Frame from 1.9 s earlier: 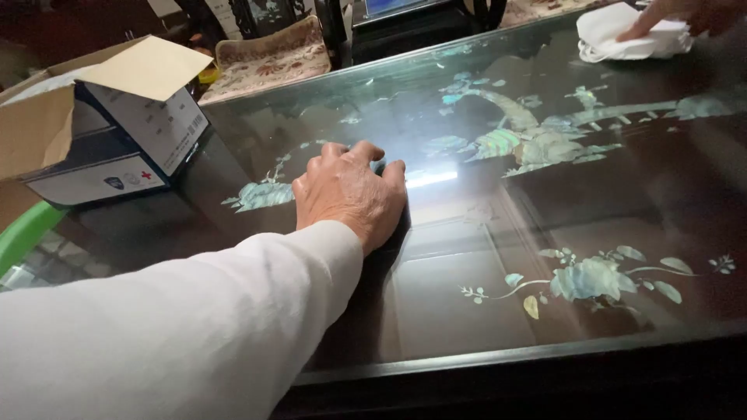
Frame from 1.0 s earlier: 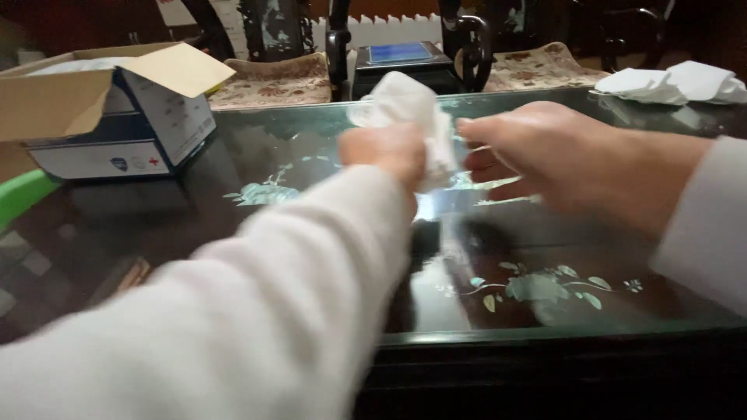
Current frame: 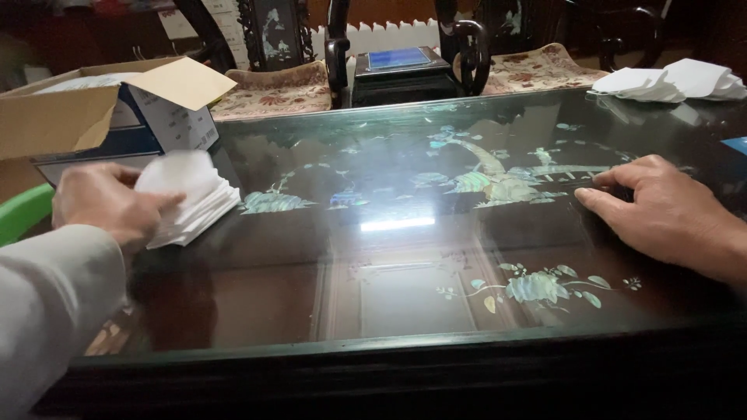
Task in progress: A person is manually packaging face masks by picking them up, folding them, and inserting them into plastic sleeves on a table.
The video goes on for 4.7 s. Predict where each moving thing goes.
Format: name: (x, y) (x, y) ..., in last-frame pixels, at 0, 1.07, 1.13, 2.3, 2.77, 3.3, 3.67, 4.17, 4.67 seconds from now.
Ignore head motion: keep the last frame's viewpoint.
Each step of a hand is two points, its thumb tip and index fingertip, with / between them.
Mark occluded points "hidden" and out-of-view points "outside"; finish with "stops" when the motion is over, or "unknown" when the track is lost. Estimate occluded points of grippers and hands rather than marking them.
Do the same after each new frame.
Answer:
white face mask: (177, 178) (460, 167) (458, 169) (460, 193) (460, 192) (399, 182) (455, 188) (460, 206) hidden
blue and white plastic mask pouch: (736, 145) (736, 145) (736, 145) hidden hidden (497, 187) (517, 182) (523, 195) (537, 203)
left hand: (184, 194)/(150, 183) (446, 186)/(452, 187) (446, 187)/(452, 187) (442, 172)/(427, 196) (441, 165)/(432, 177) (388, 180)/(393, 170) (441, 185)/(449, 187) (450, 215)/(439, 202) (500, 215)/(484, 203)
right hand: (580, 192)/(590, 189) (466, 176)/(469, 182) (466, 181)/(467, 185) unknown

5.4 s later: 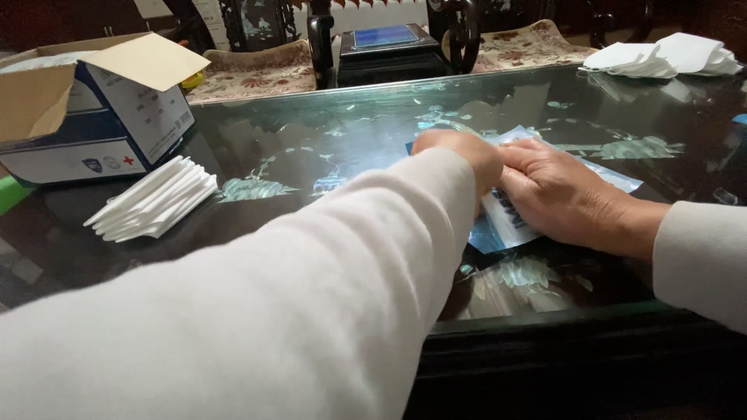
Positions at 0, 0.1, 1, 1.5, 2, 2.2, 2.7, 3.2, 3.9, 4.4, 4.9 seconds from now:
blue and white plastic mask pouch: (533, 190) (532, 188) (603, 161) (629, 138) (629, 138) (629, 138) (629, 138) (629, 138) (629, 138) (604, 154) (556, 154)
white face mask: hidden hidden hidden (144, 170) (268, 81) (410, 131) (430, 144) (425, 133) (427, 179) (430, 178) (492, 179)
left hand: (490, 172)/(461, 163) (482, 178)/(453, 169) (162, 202)/(111, 213) (158, 202)/(111, 189) (249, 88)/(248, 90) (391, 131)/(387, 136) (419, 164)/(422, 176) (420, 172)/(434, 178) (367, 124)/(404, 147) (414, 167)/(419, 164) (469, 176)/(476, 162)
right hand: (495, 167)/(464, 178) (489, 169)/(469, 169) (604, 147)/(605, 140) (602, 148)/(621, 138) (562, 58)/(552, 68) (457, 87)/(429, 128) (444, 162)/(446, 168) (439, 165)/(433, 170) (450, 164)/(453, 158) (576, 165)/(595, 171) (542, 152)/(537, 168)

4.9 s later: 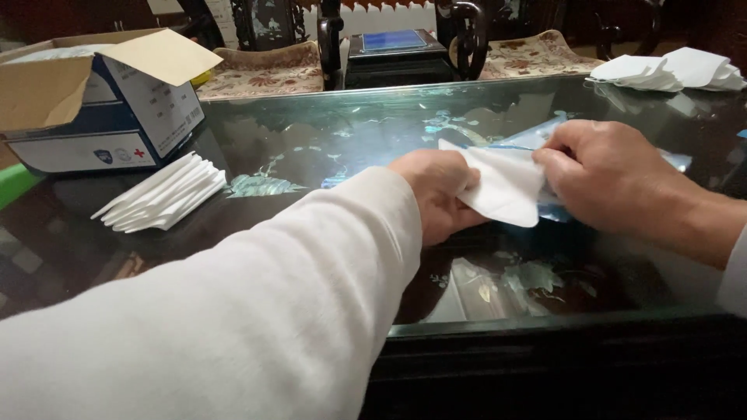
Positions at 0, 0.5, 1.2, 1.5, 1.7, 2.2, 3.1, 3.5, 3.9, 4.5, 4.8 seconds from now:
blue and white plastic mask pouch: (566, 161) (517, 196) (529, 197) (531, 197) (530, 197) (519, 197) (614, 164) stops
white face mask: (500, 183) (467, 205) hidden hidden hidden hidden hidden hidden hidden hidden hidden
white face mask: hidden hidden hidden hidden hidden hidden hidden hidden (122, 179) (421, 149) (421, 143)
left hand: (478, 180)/(484, 166) (452, 192)/(468, 171) (488, 184)/(498, 185) (487, 185)/(490, 195) (478, 187)/(475, 199) (419, 194)/(413, 189) (193, 180)/(170, 179) (139, 202)/(94, 217) (133, 186)/(80, 161) (400, 167)/(403, 161) (392, 164)/(398, 159)
right hand: (551, 158)/(545, 174) (487, 157)/(489, 186) (512, 175)/(501, 153) (512, 178)/(498, 155) (511, 177)/(503, 153) (495, 195)/(488, 172) (611, 163)/(611, 154) (609, 164)/(610, 155) (610, 164)/(611, 155) (610, 164)/(615, 153) (586, 124)/(612, 105)

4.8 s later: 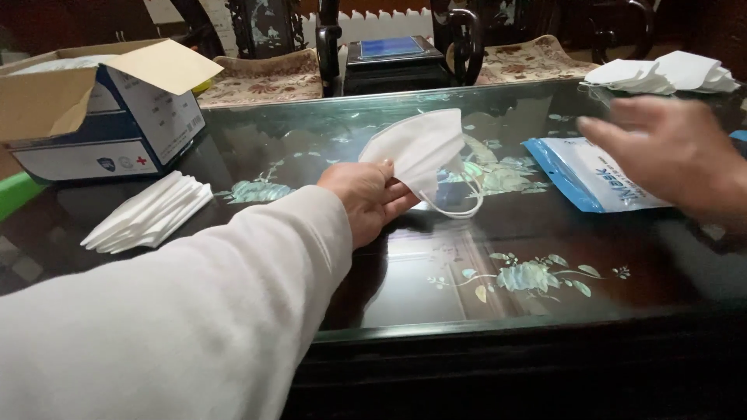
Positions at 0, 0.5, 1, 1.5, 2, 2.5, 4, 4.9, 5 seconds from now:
blue and white plastic mask pouch: (607, 174) (607, 174) (607, 174) (607, 174) (607, 174) (605, 167) (515, 195) (524, 200) (521, 199)
white face mask: (418, 148) (439, 150) (427, 147) (434, 158) (431, 174) (440, 180) hidden hidden hidden
left hand: (390, 170)/(396, 165) (410, 144)/(406, 162) (420, 164)/(423, 171) (420, 171)/(425, 173) (390, 151)/(418, 163) (416, 162)/(426, 161) (479, 197)/(478, 182) (477, 183)/(464, 187) (466, 181)/(452, 183)
right hand: (580, 128)/(605, 110) (438, 163)/(441, 169) (435, 165)/(440, 170) (457, 149)/(444, 165) (443, 163)/(453, 155) (565, 174)/(584, 178) (495, 169)/(489, 195) (498, 178)/(487, 163) (494, 181)/(488, 163)

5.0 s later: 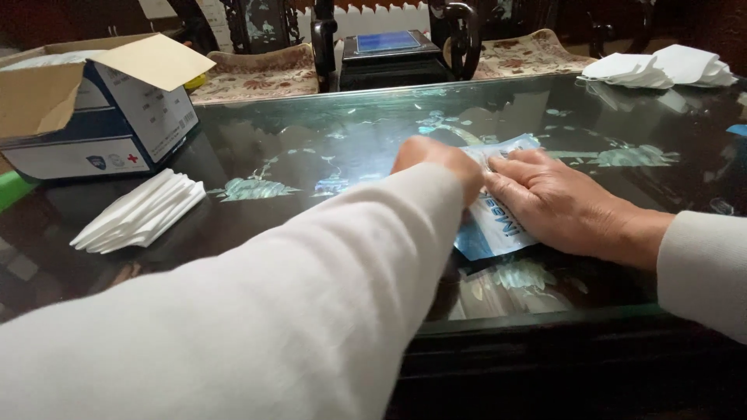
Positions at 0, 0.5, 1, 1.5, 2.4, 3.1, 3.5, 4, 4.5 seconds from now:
blue and white plastic mask pouch: (514, 196) (500, 193) (605, 170) (599, 177) stops
white face mask: hidden hidden hidden hidden (138, 198) (403, 149) (440, 150) (435, 144) (432, 138)
left hand: (463, 177)/(448, 180) (389, 184)/(384, 175) (384, 177)/(382, 173) (147, 213)/(81, 229) (152, 211)/(85, 193) (372, 152)/(371, 150) (413, 161)/(413, 163) (427, 163)/(421, 174) (433, 177)/(435, 177)
right hand: (490, 177)/(484, 159) (501, 178)/(510, 157) (603, 157)/(615, 142) (604, 154)/(617, 145) (604, 157)/(614, 145) (611, 142)/(631, 128) (477, 105)/(463, 131) (446, 159)/(448, 166) (448, 164)/(446, 171)

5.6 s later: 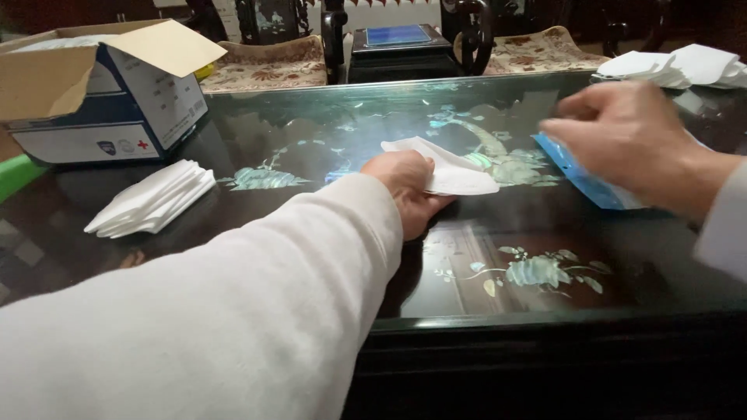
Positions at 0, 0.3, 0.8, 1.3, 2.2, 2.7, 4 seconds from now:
blue and white plastic mask pouch: (607, 175) (611, 163) (544, 156) (527, 177) (534, 194) (526, 197) (617, 166)
white face mask: (446, 169) (459, 172) (494, 177) (473, 189) hidden hidden hidden
left hand: (432, 170)/(423, 159) (443, 163)/(438, 158) (469, 173)/(478, 165) (473, 167)/(454, 158) (489, 190)/(478, 186) (433, 165)/(431, 171) (155, 170)/(104, 201)
right hand: (535, 129)/(556, 115) (581, 169)/(598, 173) (538, 140)/(531, 158) (487, 165)/(492, 189) (505, 156)/(505, 187) (488, 167)/(489, 192) (619, 148)/(633, 138)

